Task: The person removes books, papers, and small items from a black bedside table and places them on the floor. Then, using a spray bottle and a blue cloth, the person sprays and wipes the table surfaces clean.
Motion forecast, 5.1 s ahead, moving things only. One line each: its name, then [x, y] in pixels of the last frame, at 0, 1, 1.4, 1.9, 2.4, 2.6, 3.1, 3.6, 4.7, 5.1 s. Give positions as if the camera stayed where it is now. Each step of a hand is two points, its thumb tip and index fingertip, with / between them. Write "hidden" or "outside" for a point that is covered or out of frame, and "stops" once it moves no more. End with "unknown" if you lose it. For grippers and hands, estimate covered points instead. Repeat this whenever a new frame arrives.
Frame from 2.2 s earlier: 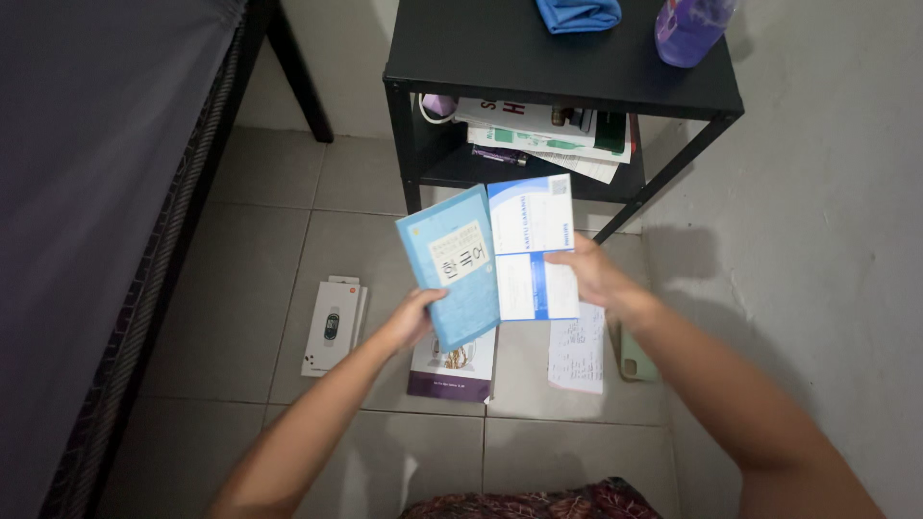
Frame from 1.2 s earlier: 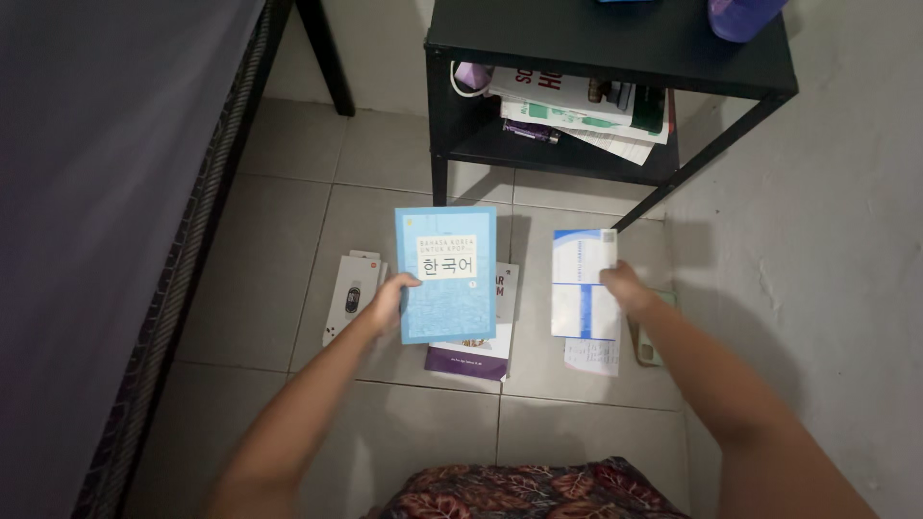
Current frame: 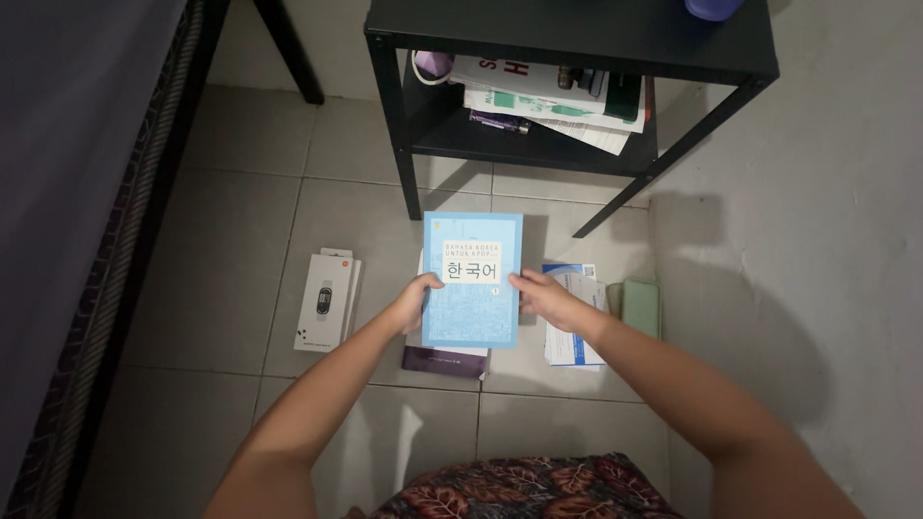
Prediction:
light blue Korean textbook: [472, 280] [475, 290] [466, 296] [467, 299] [462, 297] [462, 297] [462, 297] [462, 297] [383, 260] [421, 269]
white and green Sosiologi Hukum book: [545, 81] [545, 81] [545, 81] [545, 81] [545, 81] [558, 68] [575, 77] [504, 209] [478, 342] [479, 337]
left hand: [440, 282]/[457, 283] [427, 300]/[433, 299] [429, 310]/[432, 303] [427, 315]/[424, 302] [429, 315]/[416, 296] [432, 315]/[418, 295] [431, 312]/[419, 308] [435, 334]/[414, 312] [361, 300]/[363, 294] [395, 306]/[398, 302]
right hand: [515, 275]/[502, 279] [505, 292]/[505, 285] [498, 302]/[496, 289] [499, 307]/[501, 279] [559, 130]/[557, 115] [579, 98]/[595, 68] [604, 109]/[610, 87] [586, 204]/[585, 186] [446, 353]/[453, 344] [520, 336]/[525, 335]

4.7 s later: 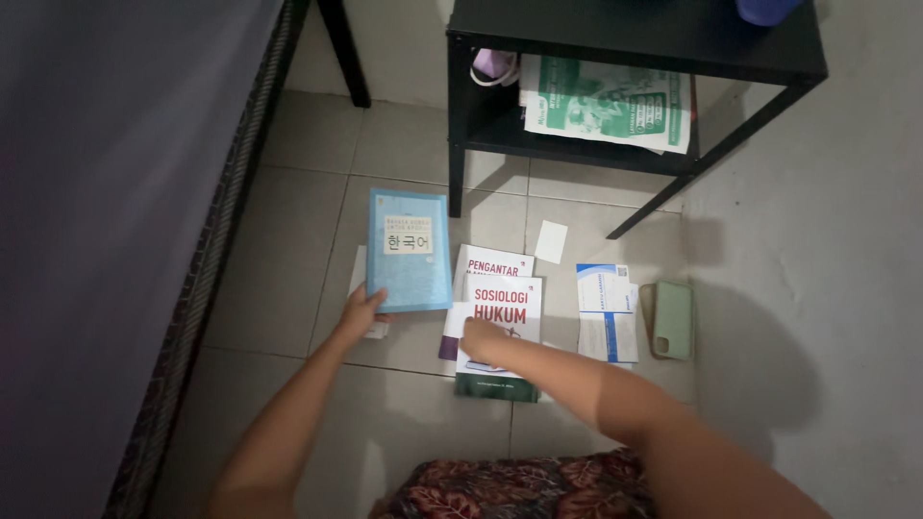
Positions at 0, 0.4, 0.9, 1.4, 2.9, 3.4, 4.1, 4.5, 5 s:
light blue Korean textbook: [408, 251] [444, 261] [441, 260] [466, 264] [481, 295] stops
white and green Sosiologi Hukum book: [499, 334] [499, 330] [500, 312] [503, 306] [521, 305] stops
small white business card: [551, 241] [551, 241] [551, 241] [551, 241] [533, 199] [495, 220] [518, 229] [526, 240] [614, 290]
left hand: [385, 290]/[386, 284] [418, 296]/[420, 293] [416, 294]/[417, 291] [439, 294]/[439, 291] [465, 266]/[458, 248] [482, 232]/[482, 228] [477, 222]/[487, 219] [494, 246]/[494, 240] [484, 267]/[483, 249]
right hand: [467, 344]/[473, 336] [539, 332]/[544, 331] [536, 315]/[532, 312] [527, 283]/[536, 288] [555, 212]/[551, 204] [549, 220]/[534, 214] [541, 240]/[548, 233] [546, 231]/[540, 223] [615, 291]/[617, 292]

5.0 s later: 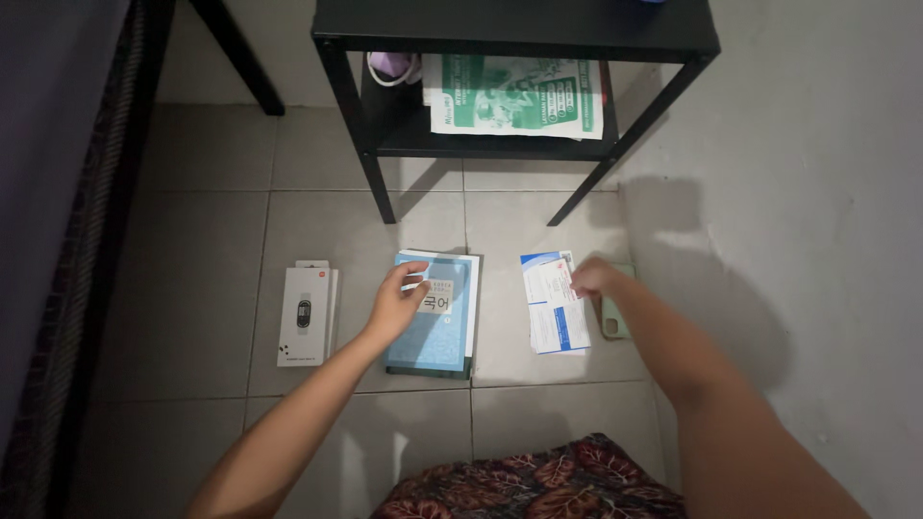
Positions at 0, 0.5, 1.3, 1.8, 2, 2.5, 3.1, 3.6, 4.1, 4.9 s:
light blue Korean textbook: [433, 313] [433, 313] [433, 313] [433, 313] [433, 313] [432, 305] [431, 294] [441, 292] [367, 346] [360, 295]
green and white flyer: [516, 97] [516, 97] [548, 259] [549, 311] stops
white and red Hukum Perdata book: hidden hidden [523, 78] [523, 78] [522, 78] [513, 94] [497, 172] [509, 171] [532, 200] [457, 316]
left hand: [427, 285]/[423, 266] [422, 285]/[421, 269] [420, 286]/[419, 271] [413, 293]/[412, 277] [414, 297]/[409, 284] [410, 320]/[391, 301] [411, 302]/[400, 292] [408, 301]/[409, 272] [333, 337]/[338, 315] [326, 300]/[326, 278]
right hand: [566, 286]/[569, 287] [515, 208]/[519, 206] [509, 286]/[506, 279] [516, 169]/[517, 157] [521, 113]/[523, 88] [515, 134]/[513, 124] [538, 129]/[594, 85] [531, 142]/[572, 121] [543, 189]/[557, 171] [492, 344]/[490, 350]

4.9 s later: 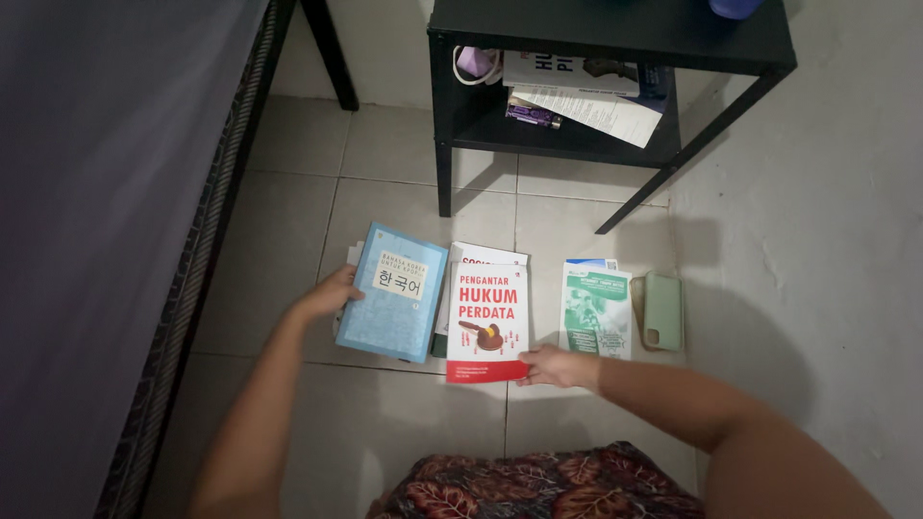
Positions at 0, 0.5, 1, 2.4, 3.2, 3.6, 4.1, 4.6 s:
light blue Korean textbook: [394, 293] [396, 299] [328, 298] [335, 291] stops
white and red Hukum Perdata book: [487, 321] [474, 320] [476, 377] stops
white and navy Hukum Pidana book: [581, 75] [581, 75] [554, 66] [539, 186] [454, 310] stops
white printed text sheet: [591, 114] [591, 114] [591, 114] [591, 114] [573, 90] [572, 83] [573, 89] [554, 247]
left hand: [361, 295]/[361, 274] [359, 304]/[359, 286] [299, 297]/[301, 275] [499, 229]/[502, 214] [420, 299]/[418, 283] [438, 309]/[422, 298] [428, 317]/[408, 294] [429, 316]/[402, 290]
right hand: [519, 354]/[515, 360] [502, 349]/[510, 362] [585, 99]/[592, 85] [517, 251]/[523, 234] [573, 137]/[586, 117] [577, 123]/[584, 106] [602, 120]/[607, 117] [597, 248]/[596, 241]

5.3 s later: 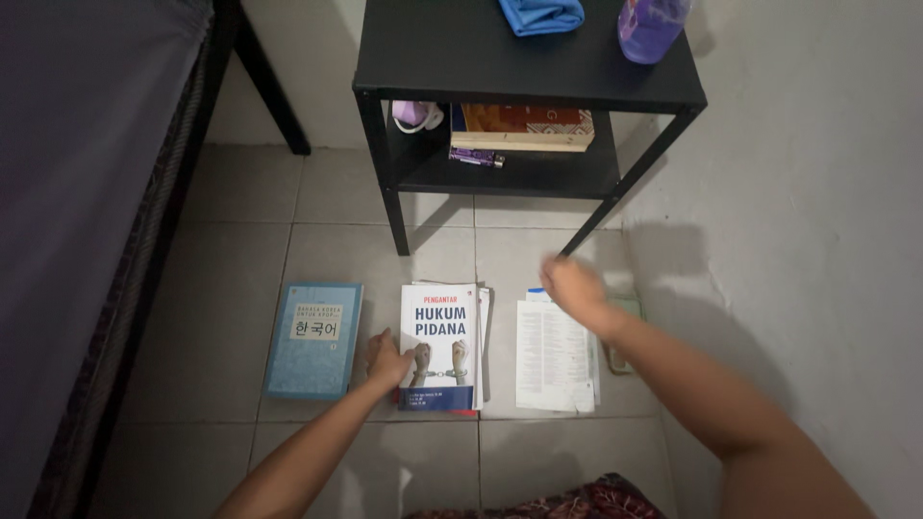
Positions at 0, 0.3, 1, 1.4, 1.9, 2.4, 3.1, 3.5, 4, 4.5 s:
thick orange catalog book: [521, 127] [521, 127] [524, 125] [517, 127] [527, 141] [526, 167] [529, 160] stops
left hand: [414, 351]/[385, 327] [410, 345]/[383, 321] [411, 345]/[390, 322] [411, 339]/[389, 317] [416, 334]/[395, 310] [422, 334]/[404, 309] [420, 336]/[404, 316] stops
right hand: [548, 278]/[552, 276] [567, 130]/[586, 123] [568, 145]/[586, 117] [564, 142]/[577, 137] [524, 191]/[536, 188] [594, 189]/[593, 190] [564, 190]/[541, 207] [566, 204]/[553, 212] [535, 245]/[527, 236] [546, 186]/[532, 200]

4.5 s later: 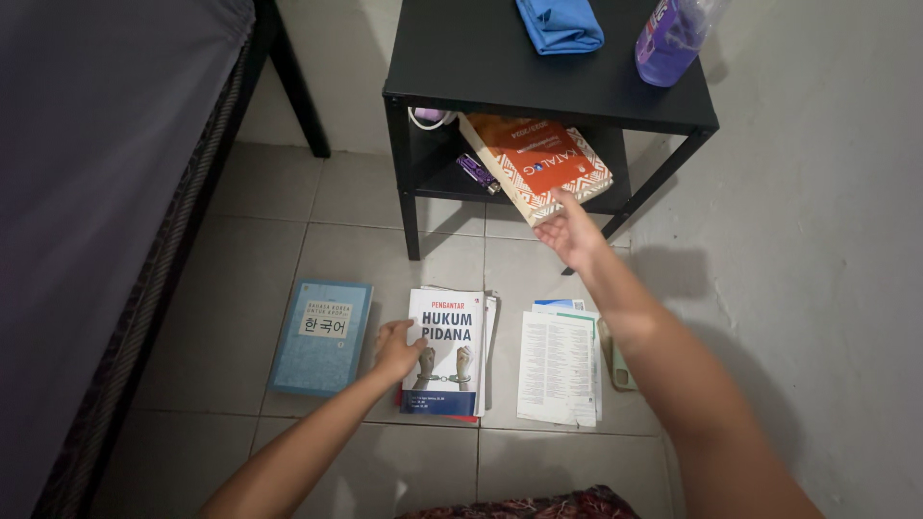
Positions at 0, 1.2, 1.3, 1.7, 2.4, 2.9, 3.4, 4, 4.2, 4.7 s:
white and navy Hukum Pidana book: [443, 352] [443, 352] [443, 352] [443, 352] [408, 358] [402, 350] stops
thick orange catalog book: [535, 163] [542, 300] [543, 293] [576, 313] [538, 358] [492, 358] [486, 340] stops
lilac charger with white cable: [430, 115] [430, 115] [430, 115] [430, 115] [430, 115] [430, 115] [430, 115] [430, 115] [438, 111] [468, 133]
left hand: [423, 342]/[410, 323] [427, 369]/[408, 361] [431, 377]/[410, 361] [482, 381]/[488, 357] [457, 388]/[450, 368] [418, 361]/[414, 335] [421, 331]/[416, 303] [401, 310]/[395, 286] [395, 304]/[391, 282] [382, 322]/[379, 300]
right hand: [555, 190]/[540, 205] [598, 300]/[585, 304] [589, 303]/[580, 303] [603, 321]/[602, 319] [565, 329]/[556, 327] [504, 317]/[503, 302] [476, 203]/[484, 196] [484, 141]/[481, 123] [443, 123]/[457, 108] [476, 159]/[488, 130]

